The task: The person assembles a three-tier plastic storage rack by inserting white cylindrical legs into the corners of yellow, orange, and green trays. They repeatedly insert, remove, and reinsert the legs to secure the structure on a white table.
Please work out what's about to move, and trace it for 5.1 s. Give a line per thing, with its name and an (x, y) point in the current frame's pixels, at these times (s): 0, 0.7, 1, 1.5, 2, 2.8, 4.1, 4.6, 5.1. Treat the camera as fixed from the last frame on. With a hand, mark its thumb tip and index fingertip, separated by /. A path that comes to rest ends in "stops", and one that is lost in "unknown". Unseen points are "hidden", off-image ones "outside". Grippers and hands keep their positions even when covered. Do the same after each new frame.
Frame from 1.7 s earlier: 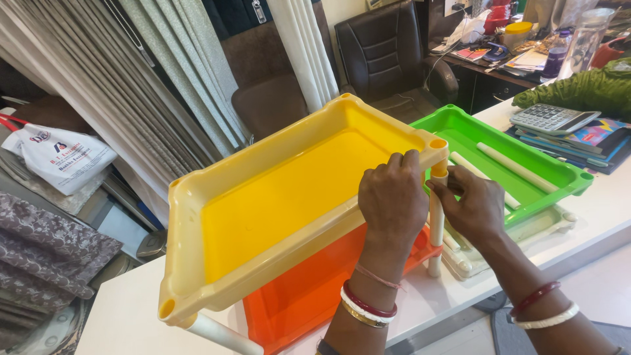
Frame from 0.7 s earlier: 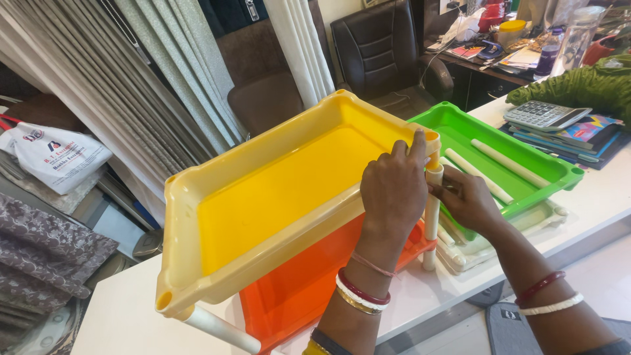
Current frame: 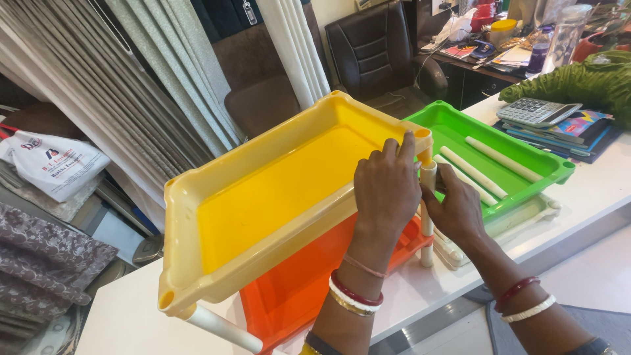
yellow plastic tray: (289, 191) (295, 185) (287, 187) (261, 197) (232, 203) (217, 220) (239, 215) (244, 216) (244, 212)
orange plastic tray: (304, 276) (284, 289) (311, 277) (302, 272) (273, 281) (296, 276) stops
white cylindrical leg: (427, 202) (405, 217) (365, 234) hidden hidden (259, 306) stops
white cylindrical leg: (224, 328) (222, 324) (218, 323) hidden hidden (252, 307) (250, 300) (244, 306) (239, 305)
left hand: (414, 168)/(407, 132) (338, 215)/(341, 195) (287, 246)/(286, 222) (221, 282)/(213, 272) (201, 293)/(191, 276) (202, 290)/(192, 277) (209, 277)/(200, 275) (212, 276)/(205, 274) (211, 272)/(205, 268)
right hand: (419, 188)/(432, 173) (349, 219)/(352, 182) (302, 250)/(300, 210) (240, 301)/(230, 257) (221, 311)/(217, 268) (248, 308)/(258, 288) (236, 300)/(245, 291) (228, 300)/(236, 299) (223, 298)/(237, 288)

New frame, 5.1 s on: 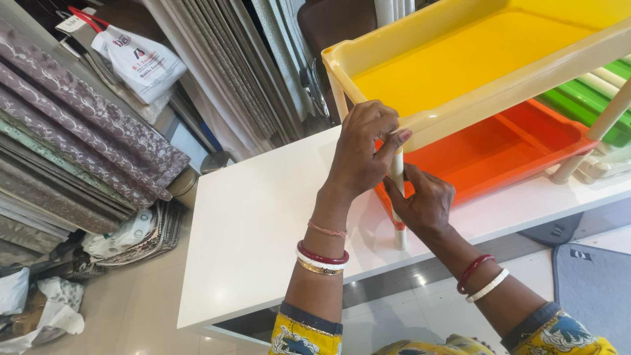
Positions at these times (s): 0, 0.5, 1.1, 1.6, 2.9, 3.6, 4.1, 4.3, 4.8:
yellow plastic tray: (478, 57) (482, 61) (488, 59) (483, 56) (486, 49) (477, 56) (452, 64) (462, 64) (455, 67)
orange plastic tray: (478, 156) (478, 156) (478, 156) (478, 156) (492, 157) (439, 168) (419, 185) (416, 187) (426, 187)
white cylindrical leg: (611, 112) (611, 112) (611, 112) (611, 112) outside (621, 64) (576, 35) hidden hidden
white cylindrical leg: (396, 187) (399, 190) (403, 191) (403, 191) (407, 196) (430, 208) (482, 216) (487, 220) (500, 229)
white cylindrical leg: (338, 97) (338, 97) (338, 97) (338, 97) (337, 86) (341, 134) (344, 167) (345, 179) (349, 187)
left hand: (410, 133)/(396, 132) (412, 135)/(399, 133) (417, 131)/(403, 129) (416, 127)/(403, 126) (364, 128)/(378, 95) (367, 123)/(370, 109) (384, 138)/(383, 118) (374, 133)/(361, 109) (377, 132)/(361, 119)
right hand: (384, 177)/(398, 170) (388, 183)/(395, 175) (396, 175)/(407, 176) (391, 178)/(410, 172) (383, 174)/(414, 113) (423, 174)/(444, 125) (477, 166)/(513, 107) (436, 177)/(435, 151) (476, 148)/(459, 137)

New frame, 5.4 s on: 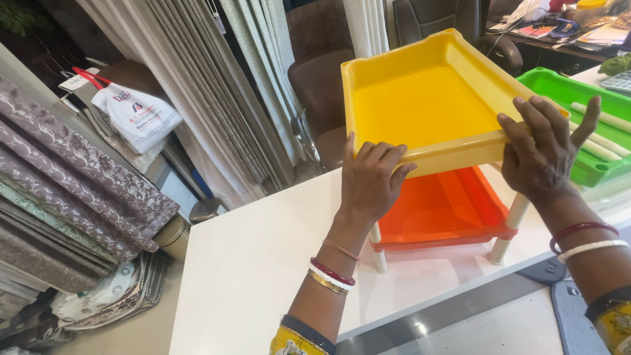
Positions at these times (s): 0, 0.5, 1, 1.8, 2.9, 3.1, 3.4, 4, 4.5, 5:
orange plastic tray: (439, 207) (447, 209) (435, 214) (446, 202) (454, 197) stops
white cylindrical leg: (518, 209) (530, 189) (530, 181) (546, 143) (549, 156) stops
white cylindrical leg: (376, 233) (376, 226) (381, 237) (424, 242) (425, 224) stops
white cylindrical leg: hidden hidden (341, 127) (322, 129) (328, 130) stops
left hand: (413, 165)/(403, 150) (379, 173)/(381, 152) (391, 173)/(393, 156) (455, 181)/(449, 152) (440, 185)/(426, 160) (442, 185)/(427, 159) (440, 182)/(427, 158) (440, 183)/(428, 158) (439, 179)/(428, 156) (439, 176)/(426, 157)
right hand: (509, 133)/(499, 120) (395, 185)/(377, 166) (411, 185)/(393, 167) (453, 182)/(454, 154) (420, 211)/(426, 205) (421, 212)/(418, 204) (420, 214)/(419, 208) (419, 212)/(414, 204) (416, 211)/(425, 208) (421, 212)/(417, 203)

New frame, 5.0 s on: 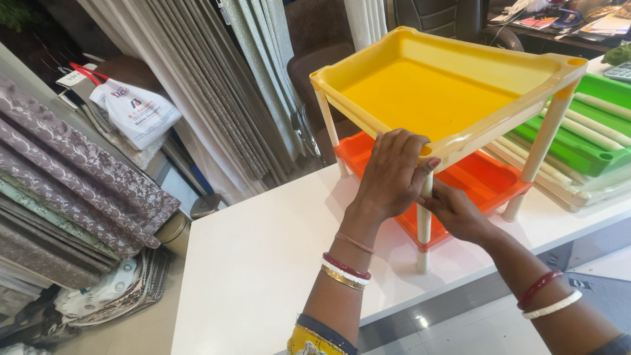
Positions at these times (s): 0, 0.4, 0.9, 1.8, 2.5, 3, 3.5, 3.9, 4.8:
right hand: (420, 199)/(416, 192) (418, 195)/(426, 195) (422, 197)/(414, 190) (420, 197)/(412, 189) (421, 193)/(414, 187) (413, 194)/(428, 184) (414, 194)/(431, 186) stops

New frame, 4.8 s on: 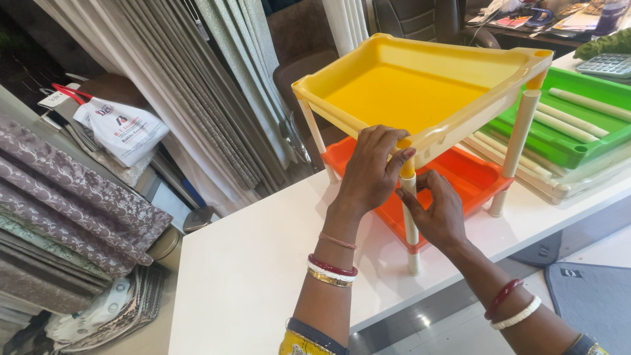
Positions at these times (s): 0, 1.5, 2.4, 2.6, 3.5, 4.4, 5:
yellow plastic tray: (407, 92) (401, 93) (386, 93) (387, 97) (383, 83) (399, 98) (396, 101)
orange plastic tray: (434, 176) (439, 169) (353, 178) (359, 181) (368, 158) (406, 173) (406, 173)
white cylindrical leg: (521, 134) (520, 96) (449, 132) hidden hidden hidden hidden
white cylindrical leg: (410, 211) (392, 197) (385, 214) (409, 212) (467, 123) (489, 117) (489, 117)
white cylindrical leg: (312, 126) hidden hidden hidden (298, 167) (346, 209) (343, 209)
left hand: (414, 150)/(405, 136) (385, 164)/(358, 150) (316, 120)/(314, 104) (322, 124)/(320, 109) (313, 141)/(305, 133) (355, 180)/(346, 162) (350, 169)/(340, 161)
right hand: (399, 194)/(416, 188) (433, 125)/(439, 106) (377, 162)/(366, 135) (401, 165)/(383, 135) (380, 127)/(375, 113) (346, 215)/(343, 210) (340, 211)/(346, 210)

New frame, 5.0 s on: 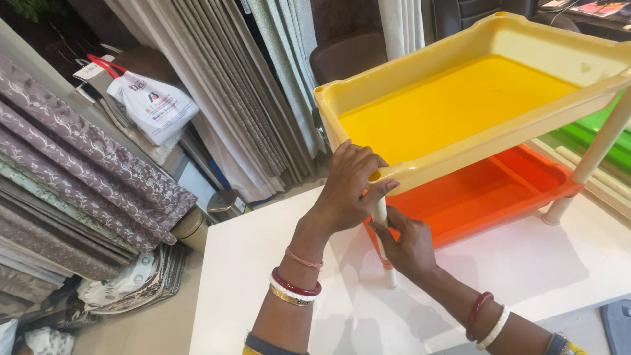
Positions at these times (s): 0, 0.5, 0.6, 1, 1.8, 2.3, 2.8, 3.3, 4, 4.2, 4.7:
yellow plastic tray: (468, 104) (468, 101) (467, 102) (470, 103) (470, 104) (468, 101) (452, 109) (460, 108) (471, 106) stops
orange plastic tray: (471, 199) (471, 199) (471, 199) (471, 199) (471, 199) (471, 199) (460, 206) (477, 196) (480, 189) stops
white cylindrical leg: (601, 140) (601, 140) (601, 140) (601, 140) (601, 140) (601, 140) (605, 133) outside (605, 154) (612, 149) (623, 138)
white cylindrical leg: (382, 229) (382, 229) (382, 229) (384, 231) (385, 234) (383, 231) (375, 236) (386, 231) (401, 226) stops
left hand: (397, 184)/(383, 171) (397, 181)/(382, 173) (398, 180)/(382, 173) (400, 181)/(384, 174) (397, 170)/(384, 164) (391, 177)/(371, 146) (344, 146)/(346, 139) (335, 154)/(340, 141) outside outside (626, 87)/outside
right hand: (374, 225)/(381, 223) (372, 219)/(383, 220) (370, 219)/(379, 215) (374, 219)/(376, 214) (369, 220)/(387, 211) (431, 193)/(437, 181) outside outside/(605, 64) (602, 130)/(595, 115) (605, 126)/(598, 114) (588, 121)/(602, 108)

